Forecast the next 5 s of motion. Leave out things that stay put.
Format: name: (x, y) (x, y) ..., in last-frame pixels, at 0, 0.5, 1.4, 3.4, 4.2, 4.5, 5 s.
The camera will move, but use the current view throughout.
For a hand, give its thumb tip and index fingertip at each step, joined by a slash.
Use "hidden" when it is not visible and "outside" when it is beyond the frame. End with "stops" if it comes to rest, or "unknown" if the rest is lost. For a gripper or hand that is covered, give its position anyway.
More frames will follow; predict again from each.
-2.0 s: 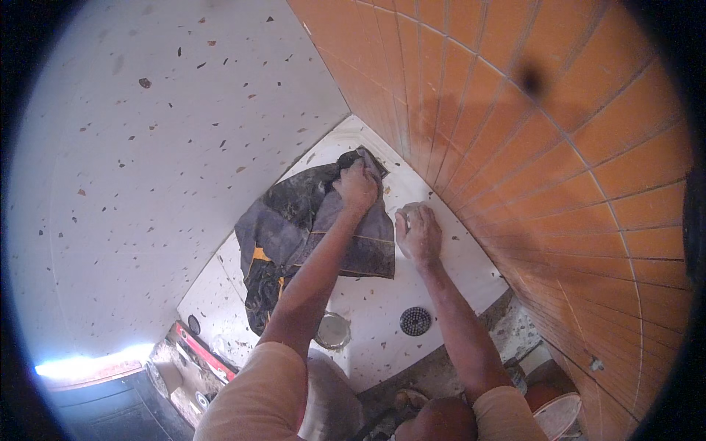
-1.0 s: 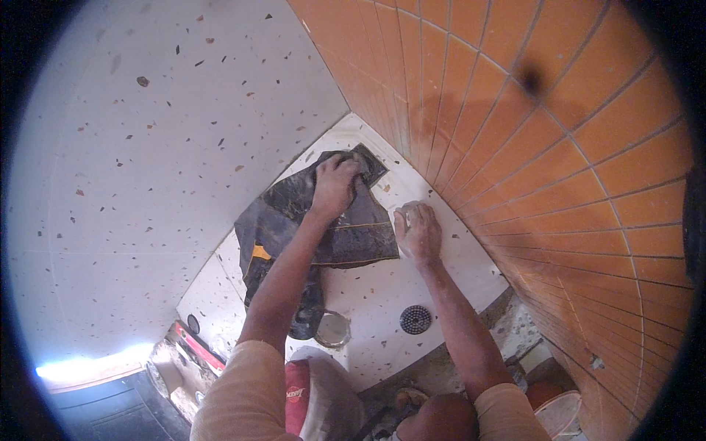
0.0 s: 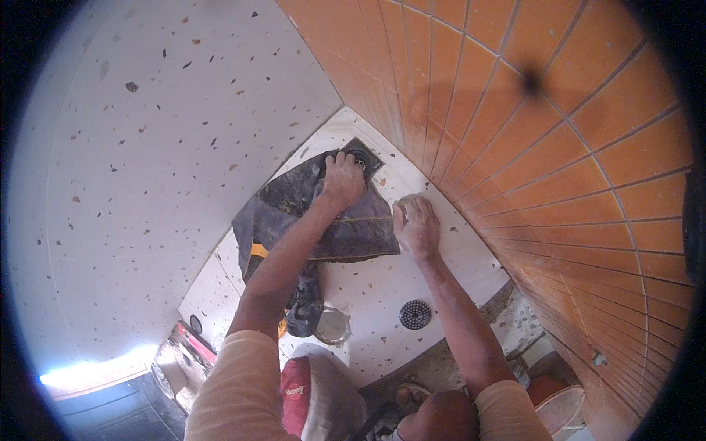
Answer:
dark grey cloth with yellow trim: (303, 220) (305, 219) (298, 224) (299, 240) (308, 232) (302, 227) (306, 224)
left hand: (359, 180)/(354, 175) (339, 155)/(341, 146) (319, 172)/(321, 151) (364, 212)/(365, 191) (386, 195)/(381, 172) (377, 186)/(365, 156) (372, 186)/(353, 167)

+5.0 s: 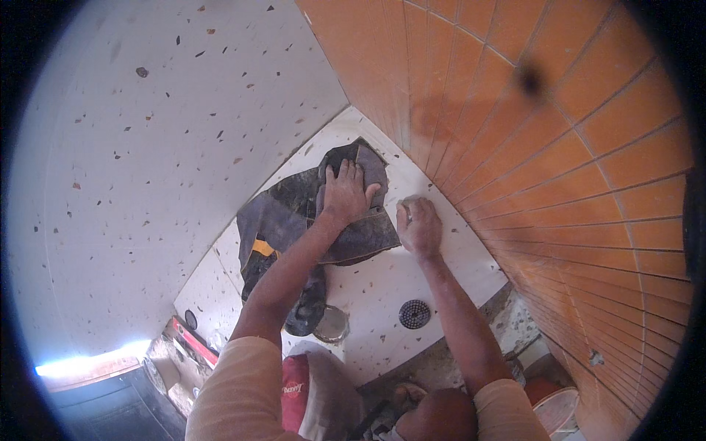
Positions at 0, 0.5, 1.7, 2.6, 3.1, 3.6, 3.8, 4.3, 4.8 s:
dark grey cloth with yellow trim: (309, 220) (306, 224) (309, 221) (308, 230) (296, 239) (301, 228) (301, 229) (303, 226) (304, 223)
left hand: (376, 185)/(357, 166) (372, 182)/(360, 159) (358, 153)/(352, 152) (341, 173)/(333, 165) (311, 195)/(301, 181) (355, 149)/(344, 148) (359, 149)/(348, 141) stops

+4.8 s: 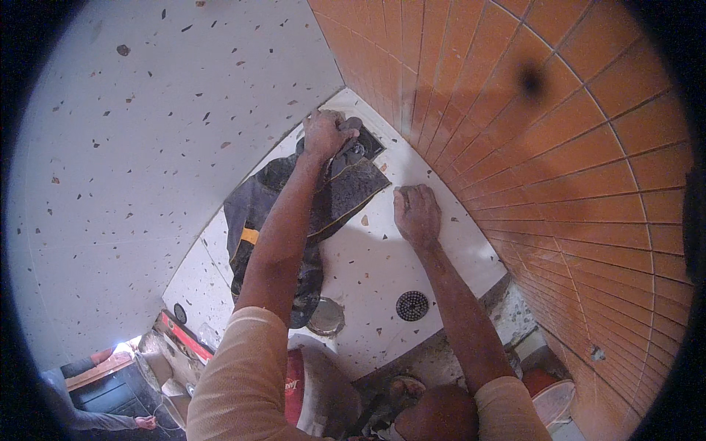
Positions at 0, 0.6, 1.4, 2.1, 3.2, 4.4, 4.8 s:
dark grey cloth with yellow trim: (293, 212) (294, 211) (293, 218) (295, 220) (277, 261) (241, 317) (241, 317)
left hand: (356, 137)/(343, 124) (350, 135)/(345, 123) (340, 139)/(329, 138) (347, 135)/(340, 147) (228, 238)/(232, 233) (183, 399)/(178, 401) (175, 397)/(177, 398)
right hand: (398, 194)/(406, 193) (398, 194)/(405, 193) (397, 194)/(403, 193) (401, 193)/(406, 193) (411, 175)/(418, 169) (286, 291)/(281, 270) (364, 247)/(361, 227)

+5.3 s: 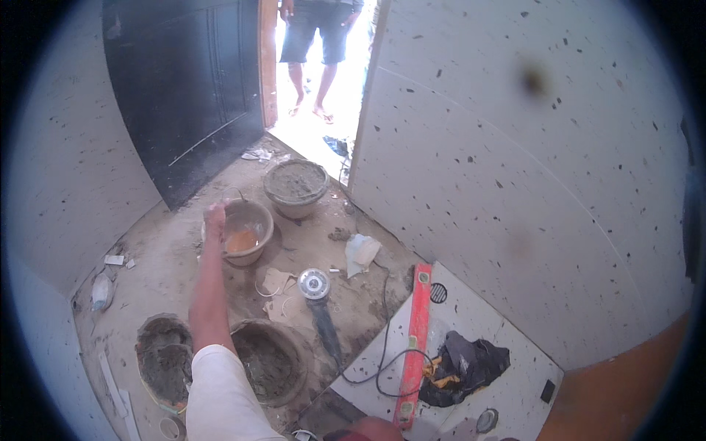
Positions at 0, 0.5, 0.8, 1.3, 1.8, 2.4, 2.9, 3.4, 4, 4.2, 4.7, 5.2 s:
cement-stained orange bucket with wire handle: (243, 232) (249, 242) (326, 247) (537, 362) (558, 407) (565, 411) (561, 407) (561, 403) stops
left hand: (223, 198)/(221, 202) (226, 194)/(232, 188) (307, 186)/(313, 187) (553, 314)/(545, 306) (578, 403)/(574, 400) (582, 420)/(580, 417) (583, 417)/(581, 416) (585, 408)/(580, 410) stops
right hand: (512, 427)/(512, 425) outside outside (535, 402)/(524, 393) (541, 425)/(541, 422) (553, 439)/(555, 435) (560, 435)/(558, 433) (568, 432)/(561, 429) (570, 429)/(562, 427) (570, 428)/(563, 425) (567, 432)/(561, 430) (572, 428)/(564, 427)

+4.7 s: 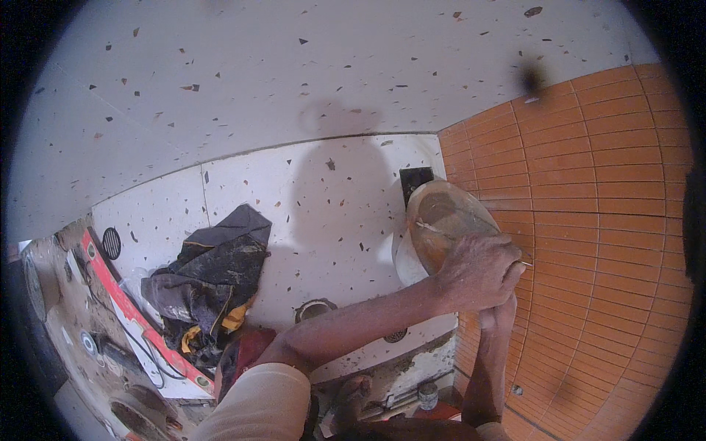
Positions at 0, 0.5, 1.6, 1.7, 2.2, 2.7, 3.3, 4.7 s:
left hand: (519, 269)/(510, 264) (523, 273)/(515, 267) (530, 269)/(520, 266) (530, 270)/(520, 265) (528, 270)/(520, 264) (528, 274)/(523, 266) (529, 275)/(524, 267) (528, 258)/(524, 250)

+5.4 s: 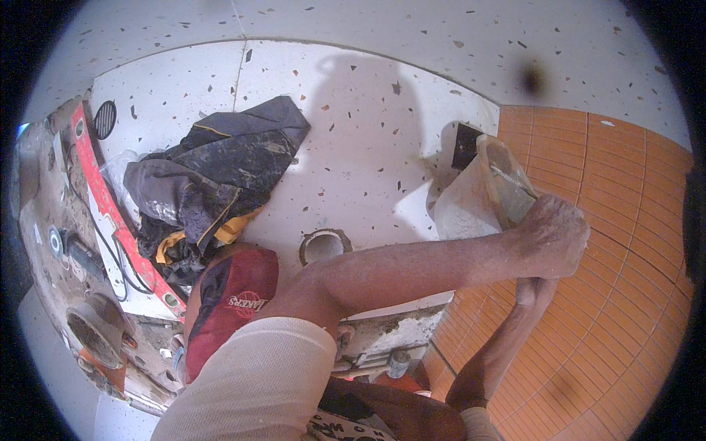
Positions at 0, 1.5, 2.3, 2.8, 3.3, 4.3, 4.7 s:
cement-stained orange bucket with wire handle: (483, 196) (483, 193) (482, 193) (482, 193) (483, 190) (507, 217) (454, 277)
left hand: (570, 254)/(567, 244) (568, 250)/(565, 240) (576, 245)/(565, 239) (577, 240)/(566, 235) (580, 238)/(567, 233) (564, 282)/(546, 274) (502, 347)/(460, 330)
right hand: (544, 253)/(548, 241) (546, 254)/(548, 241) (550, 253)/(547, 240) (552, 253)/(548, 240) (555, 251)/(550, 239) (526, 268)/(523, 249) (453, 276)/(448, 247)

